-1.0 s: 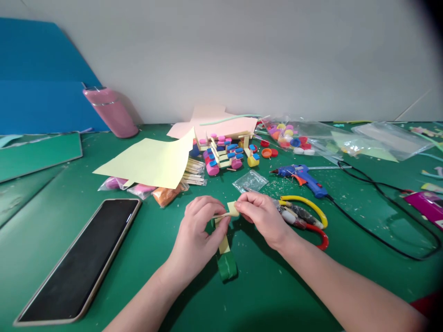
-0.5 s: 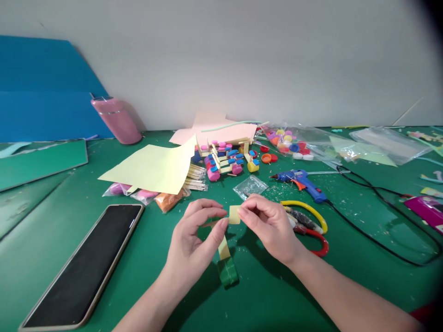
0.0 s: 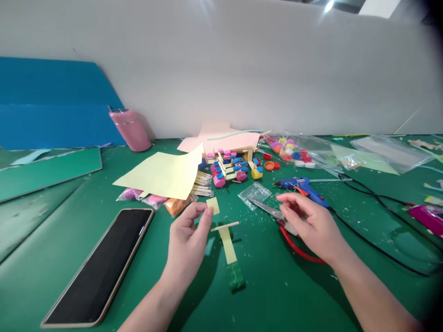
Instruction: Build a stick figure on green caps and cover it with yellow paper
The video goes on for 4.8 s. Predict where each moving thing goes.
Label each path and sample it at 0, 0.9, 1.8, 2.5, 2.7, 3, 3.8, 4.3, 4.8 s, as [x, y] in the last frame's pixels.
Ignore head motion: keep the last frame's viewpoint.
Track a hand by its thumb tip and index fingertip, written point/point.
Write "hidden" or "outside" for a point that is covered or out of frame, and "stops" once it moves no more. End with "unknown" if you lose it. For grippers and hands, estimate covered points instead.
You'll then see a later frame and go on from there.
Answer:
small yellow paper square: [213, 206] [205, 204] [209, 204] [204, 204] [203, 202] [202, 204] [205, 205] [206, 205] hidden
red and yellow scissors: [289, 224] [293, 228] [296, 233] [296, 233] [296, 233] [296, 233] [290, 228] stops
left hand: [213, 210]/[213, 214] [208, 205]/[206, 211] [210, 206]/[213, 212] [209, 205]/[209, 210] [207, 204]/[206, 211] [208, 204]/[207, 206] [205, 204]/[207, 208] [207, 205]/[204, 203] [204, 204]/[198, 217]
right hand: [282, 208]/[276, 203] [299, 237]/[297, 223] [231, 205]/[226, 194] [207, 203]/[204, 202] [206, 203]/[206, 203] [207, 205]/[205, 205] [308, 241]/[298, 219] [305, 240]/[295, 220] [304, 240]/[295, 220]

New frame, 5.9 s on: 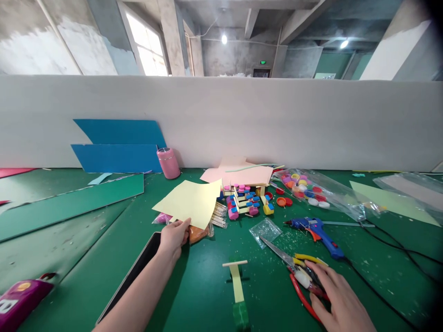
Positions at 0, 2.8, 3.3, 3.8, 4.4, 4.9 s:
large yellow paper sheet: [190, 201] [212, 236] [179, 246] [184, 231] [246, 195] [231, 201]
right hand: [316, 291]/[306, 266] [258, 240]/[255, 219] [251, 241]/[250, 218] [272, 244]/[270, 246] [267, 229]/[258, 226] [266, 241]/[258, 240]

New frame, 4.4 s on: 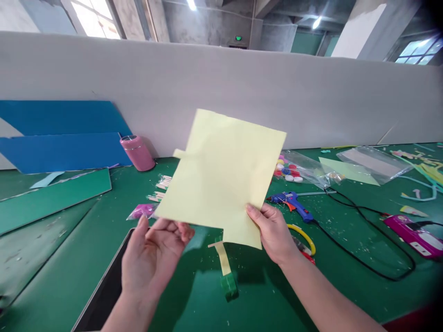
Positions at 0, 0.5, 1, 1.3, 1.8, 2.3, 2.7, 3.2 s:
large yellow paper sheet: [223, 177] [208, 185] [199, 183] [204, 182] [213, 174] [218, 177] [223, 178] [225, 179]
red and yellow scissors: [300, 245] [300, 245] [282, 241] [284, 243] [281, 271] [261, 272] [257, 271] hidden
left hand: [148, 215]/[172, 212] [205, 211]/[201, 200] [199, 202]/[197, 195] [202, 198]/[201, 194] [205, 185]/[206, 180] [206, 190]/[208, 184] [210, 191]/[211, 184] [213, 191]/[214, 186]
right hand: [246, 208]/[238, 206] [246, 219]/[239, 219] [300, 257]/[290, 235] [300, 254]/[289, 235] [289, 298]/[274, 262] [257, 269]/[255, 281] [252, 261]/[251, 278] unknown

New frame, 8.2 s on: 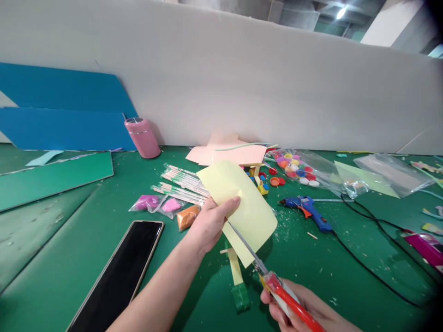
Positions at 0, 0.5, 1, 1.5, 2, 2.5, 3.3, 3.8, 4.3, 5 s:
large yellow paper sheet: [240, 205] [240, 205] [237, 198] [208, 178] [214, 177] stops
red and yellow scissors: hidden [272, 284] [288, 270] [298, 261] [298, 261] [297, 262] [314, 261] [317, 267] [314, 264] [299, 286]
yellow paper strip: hidden hidden [232, 236] [232, 236] [232, 236] [237, 235] [277, 269] [290, 283] [281, 284] [270, 230]
left hand: [241, 198]/[243, 190] [240, 198]/[243, 190] [236, 195]/[238, 186] [206, 181]/[211, 178] [198, 204]/[188, 192] [224, 236]/[225, 238] [263, 279]/[251, 286] [279, 287]/[272, 296] [275, 286]/[270, 296] [252, 229]/[248, 241]

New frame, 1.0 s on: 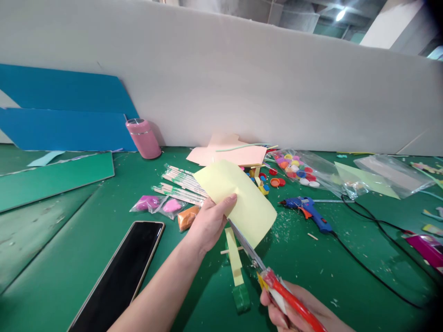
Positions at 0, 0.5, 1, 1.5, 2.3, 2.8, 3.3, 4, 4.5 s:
large yellow paper sheet: [238, 198] [209, 178] [214, 177] stops
red and yellow scissors: [289, 271] [299, 262] [299, 262] [297, 263] [313, 261] [315, 266] [312, 262] [298, 286] [288, 300]
yellow paper strip: [231, 240] [231, 240] [231, 240] [238, 235] [278, 269] [291, 283] [282, 284] [271, 230] [275, 236]
left hand: [237, 195]/[239, 187] [207, 182]/[211, 179] [199, 205]/[189, 192] [225, 236]/[226, 238] [264, 279]/[252, 287] [280, 287]/[273, 297] [276, 286]/[271, 297] [253, 229]/[249, 242] [264, 232]/[260, 246]

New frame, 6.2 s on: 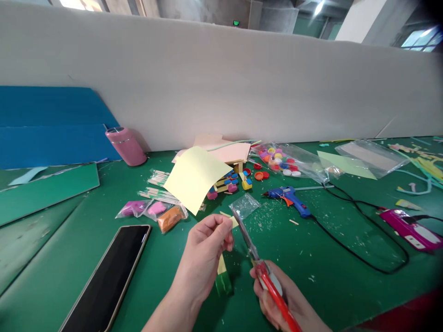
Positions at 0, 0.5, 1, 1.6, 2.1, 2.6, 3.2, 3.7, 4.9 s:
red and yellow scissors: [263, 275] [286, 249] [289, 255] stops
yellow paper strip: [232, 222] [225, 235] [237, 264] [238, 238] [236, 234] [224, 237] [191, 225] [190, 224] [213, 221]
left hand: [233, 218]/[232, 229] [225, 235]/[230, 238] [241, 269]/[240, 243] [210, 251]/[211, 237] [219, 240]/[220, 248] [218, 241]/[221, 239] [194, 227]/[197, 233] [191, 225]/[195, 228] [216, 220]/[223, 225]
right hand: [262, 290]/[255, 282] [290, 256]/[291, 239] [244, 253]/[247, 265] [242, 238]/[244, 244] [238, 235]/[241, 241] [227, 238]/[230, 245] [221, 207]/[220, 203] [220, 210]/[219, 209] [222, 207]/[207, 190]

